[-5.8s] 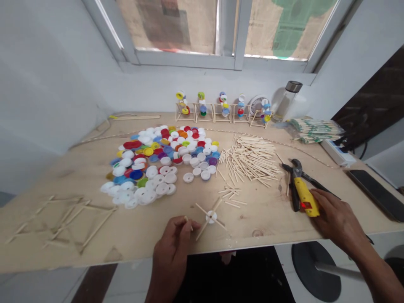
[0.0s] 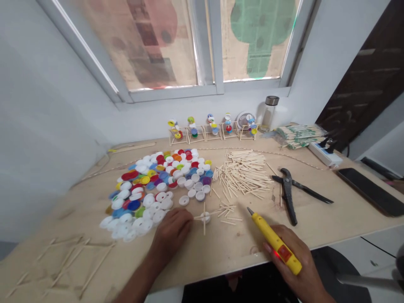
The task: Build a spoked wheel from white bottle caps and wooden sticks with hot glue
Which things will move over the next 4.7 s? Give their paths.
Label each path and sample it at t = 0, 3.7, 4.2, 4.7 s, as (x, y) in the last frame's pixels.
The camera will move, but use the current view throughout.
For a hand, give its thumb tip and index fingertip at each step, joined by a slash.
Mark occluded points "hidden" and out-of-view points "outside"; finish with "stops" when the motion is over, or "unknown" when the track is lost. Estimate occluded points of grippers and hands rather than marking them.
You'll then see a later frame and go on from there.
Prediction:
yellow hot glue gun: (276, 242) hidden hidden (245, 223)

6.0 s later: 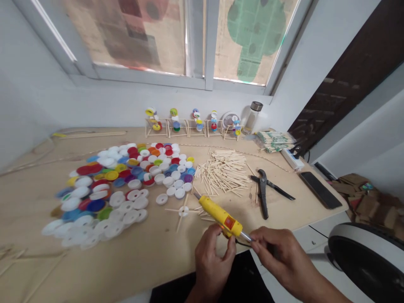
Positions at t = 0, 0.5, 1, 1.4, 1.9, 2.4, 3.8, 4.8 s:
yellow hot glue gun: (221, 217) (223, 214) (225, 217) (223, 215) (221, 216) (221, 216) (224, 200) (238, 209)
long translucent glue stick: (249, 239) (251, 236) (275, 268) (269, 260) (268, 260) (265, 257) (279, 238) (289, 236)
left hand: (227, 237)/(226, 230) (223, 236)/(224, 230) (223, 238)/(223, 232) (221, 236)/(222, 231) (220, 238)/(221, 234) (220, 239)/(220, 234) (228, 228)/(227, 224) (174, 236)/(175, 232)
right hand: (251, 245)/(250, 254) (253, 242)/(251, 248) (244, 233)/(243, 247) (253, 247)/(249, 265) (250, 244)/(246, 262) (247, 242)/(244, 260) (242, 275)/(236, 248) (235, 222)/(229, 226)

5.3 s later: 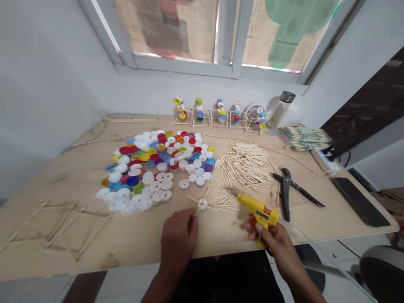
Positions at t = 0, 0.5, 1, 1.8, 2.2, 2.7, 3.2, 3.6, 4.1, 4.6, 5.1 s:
yellow hot glue gun: (259, 210) (259, 210) (260, 210) (262, 211) (261, 216) (256, 223) (254, 224) (254, 224) (254, 224) (254, 220) (254, 220)
white bottle cap wheel with stick spokes: (202, 204) (208, 225) hidden hidden hidden hidden hidden hidden hidden (209, 225) (209, 225)
long translucent glue stick: (316, 248) (321, 245) (325, 249) (325, 248) (313, 241) (306, 235) (305, 235) (306, 236) (305, 239) (312, 242) (311, 239)
short wooden stick: hidden hidden hidden hidden (218, 215) (213, 218) (212, 220) (212, 221) (210, 223) (199, 227) (199, 228)
left hand: (192, 219)/(195, 214) (200, 241)/(200, 235) (222, 209)/(225, 211) (221, 207)/(221, 212) (218, 220)/(217, 226) (214, 221)/(213, 225) (213, 223)/(212, 226) (213, 223)/(211, 229) (212, 226)/(211, 231) (195, 233)/(195, 233) (193, 236)/(192, 238)
right hand: (255, 224)/(250, 234) (257, 222)/(252, 237) (258, 222)/(251, 233) (260, 221)/(254, 234) (259, 228)/(250, 237) (253, 237)/(248, 248) (252, 237)/(248, 251) (252, 237)/(247, 249) (252, 238)/(249, 251) (252, 232)/(250, 246) (252, 231)/(250, 244)

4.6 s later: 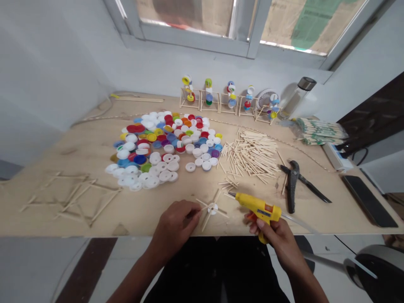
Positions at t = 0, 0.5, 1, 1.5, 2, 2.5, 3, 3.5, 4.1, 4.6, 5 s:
left hand: (200, 214)/(200, 214) (198, 216)/(197, 218) (199, 217)/(199, 221) (199, 217)/(198, 221) (198, 216)/(198, 220) (198, 215)/(198, 221) (198, 215)/(200, 221) (200, 217)/(201, 215) (206, 224)/(210, 213) (197, 218)/(206, 210) (203, 225)/(211, 209)

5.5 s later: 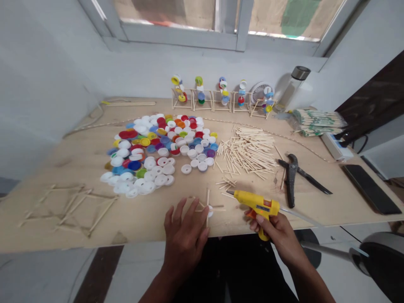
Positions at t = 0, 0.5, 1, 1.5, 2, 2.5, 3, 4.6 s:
yellow hot glue gun: (258, 205) (259, 205) (261, 204) (266, 203) (269, 201) (271, 201) (263, 214) (244, 232)
long translucent glue stick: (322, 227) (323, 228) (325, 229) (331, 233) (330, 235) (327, 236) (319, 237) (290, 268)
left hand: (202, 226)/(209, 210) (205, 231)/(204, 235) (209, 215)/(211, 218) (228, 193)/(224, 198) (231, 195)/(227, 198) (220, 194)/(220, 199) (208, 216)/(207, 212) (205, 221)/(206, 217)
right hand: (256, 215)/(251, 224) (258, 215)/(252, 224) (259, 214)/(250, 219) (264, 213)/(255, 222) (266, 212)/(257, 224) (268, 211)/(258, 220) (257, 226)/(253, 233) (234, 238)/(244, 248)

